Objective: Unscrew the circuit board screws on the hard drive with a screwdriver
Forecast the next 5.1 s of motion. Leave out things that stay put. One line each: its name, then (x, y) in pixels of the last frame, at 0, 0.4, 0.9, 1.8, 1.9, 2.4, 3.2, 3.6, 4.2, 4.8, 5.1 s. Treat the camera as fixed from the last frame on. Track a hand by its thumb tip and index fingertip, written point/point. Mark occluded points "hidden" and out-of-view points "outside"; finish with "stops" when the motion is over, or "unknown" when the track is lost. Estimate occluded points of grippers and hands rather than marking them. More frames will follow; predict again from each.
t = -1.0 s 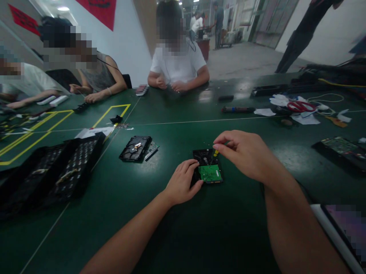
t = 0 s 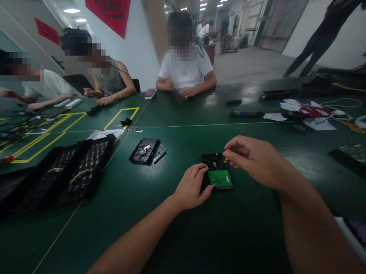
yellow and black screwdriver: (226, 159) (227, 159) (216, 153) (215, 154) (214, 154) (214, 152) (217, 154) stops
hard drive with green circuit board: (217, 171) (217, 172) (210, 166) stops
left hand: (212, 187)/(211, 169) (214, 193)/(212, 169) (205, 185)/(205, 165) stops
right hand: (225, 152)/(225, 151) (225, 152)/(226, 152) (215, 147)/(215, 147) (217, 149)/(219, 150) (216, 149)/(217, 151) (217, 148)/(215, 148) (217, 149)/(217, 147) (217, 148)/(214, 147) (217, 148)/(213, 149) (218, 149)/(213, 150) (214, 151)/(219, 150)

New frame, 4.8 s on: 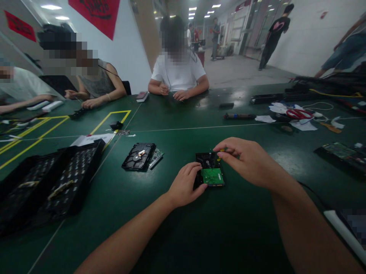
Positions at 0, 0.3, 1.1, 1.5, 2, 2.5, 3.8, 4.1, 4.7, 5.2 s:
left hand: (206, 186)/(205, 168) (206, 186)/(205, 168) (205, 186)/(205, 169) (205, 186)/(205, 169) (205, 185)/(205, 170) (205, 186)/(205, 169) (205, 186)/(205, 171) (205, 186)/(205, 170) (205, 186)/(204, 169) (204, 186)/(209, 175)

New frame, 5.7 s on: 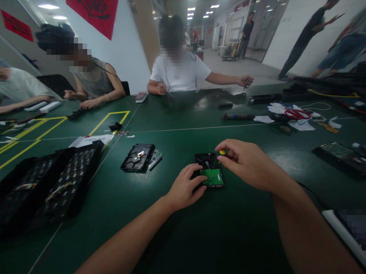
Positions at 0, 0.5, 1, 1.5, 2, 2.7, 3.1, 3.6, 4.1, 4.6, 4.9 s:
yellow and black screwdriver: (219, 158) (218, 159) (217, 158) (218, 159) (218, 159) (216, 157) (218, 158) (218, 158) (213, 158) (222, 159) (228, 166)
hard drive with green circuit board: (209, 170) (209, 170) (209, 170) (209, 170) (209, 170) (209, 170) (209, 170) (209, 170) (209, 170) (210, 173) (215, 182)
left hand: (204, 187)/(208, 178) (203, 186)/(208, 177) (204, 186)/(208, 176) (203, 188)/(208, 183) (204, 188)/(208, 183) (205, 186)/(203, 166) (204, 186)/(203, 166) (204, 186)/(203, 166) (204, 186)/(202, 167) (207, 190)/(204, 170) (211, 199)/(208, 178)
right hand: (221, 155)/(216, 152) (218, 156)/(213, 155) (218, 155)/(214, 154) (219, 154)/(215, 151) (220, 155)/(216, 152) (220, 153)/(215, 153) (220, 154)/(215, 152) (219, 155)/(215, 153) (213, 151)/(212, 150) (220, 157)/(218, 148) (224, 168)/(228, 153)

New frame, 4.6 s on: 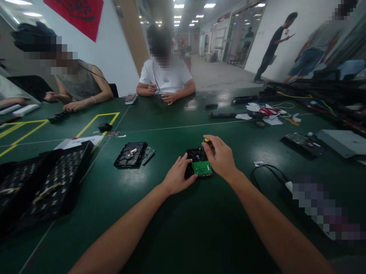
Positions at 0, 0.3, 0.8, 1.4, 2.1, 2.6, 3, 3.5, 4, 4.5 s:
yellow and black screwdriver: (206, 146) (211, 151) (215, 155) (214, 155) (194, 158) (199, 159) (200, 156) (198, 155) (203, 154) (203, 155)
hard drive with green circuit board: (199, 162) (203, 169) (203, 170) (203, 171) (193, 175) (190, 172) stops
left hand: (196, 176)/(194, 161) (200, 183)/(197, 166) (200, 185)/(196, 168) (200, 186)/(195, 169) (191, 192)/(185, 174) (191, 188)/(183, 172) (191, 188)/(183, 173) (191, 189)/(183, 173) stops
right hand: (204, 144)/(203, 137) (208, 154)/(211, 141) (211, 152)/(212, 149) (210, 151)/(212, 145) (192, 146)/(194, 147) (203, 154)/(202, 148) (197, 159)/(204, 145) (194, 162)/(200, 146) (197, 160)/(207, 144) (198, 161)/(206, 144)

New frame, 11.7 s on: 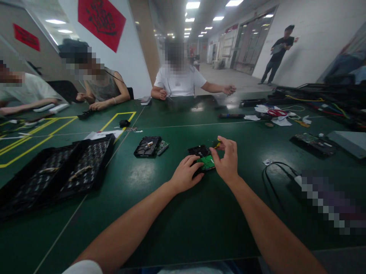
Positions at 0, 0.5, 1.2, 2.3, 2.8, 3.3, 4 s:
yellow and black screwdriver: (217, 145) (217, 144) (214, 143) (212, 143) (206, 145) (202, 145) (201, 144)
left hand: (202, 174)/(204, 165) (201, 173)/(202, 161) (202, 173)/(201, 160) (194, 154)/(193, 149) (209, 145)/(207, 140) (206, 144)/(209, 136) (203, 138)/(206, 135)
right hand: (213, 149)/(218, 136) (213, 149)/(219, 137) (211, 150)/(217, 135) (211, 150)/(220, 133) (210, 153)/(214, 137) (210, 162)/(214, 160) (212, 155)/(210, 154)

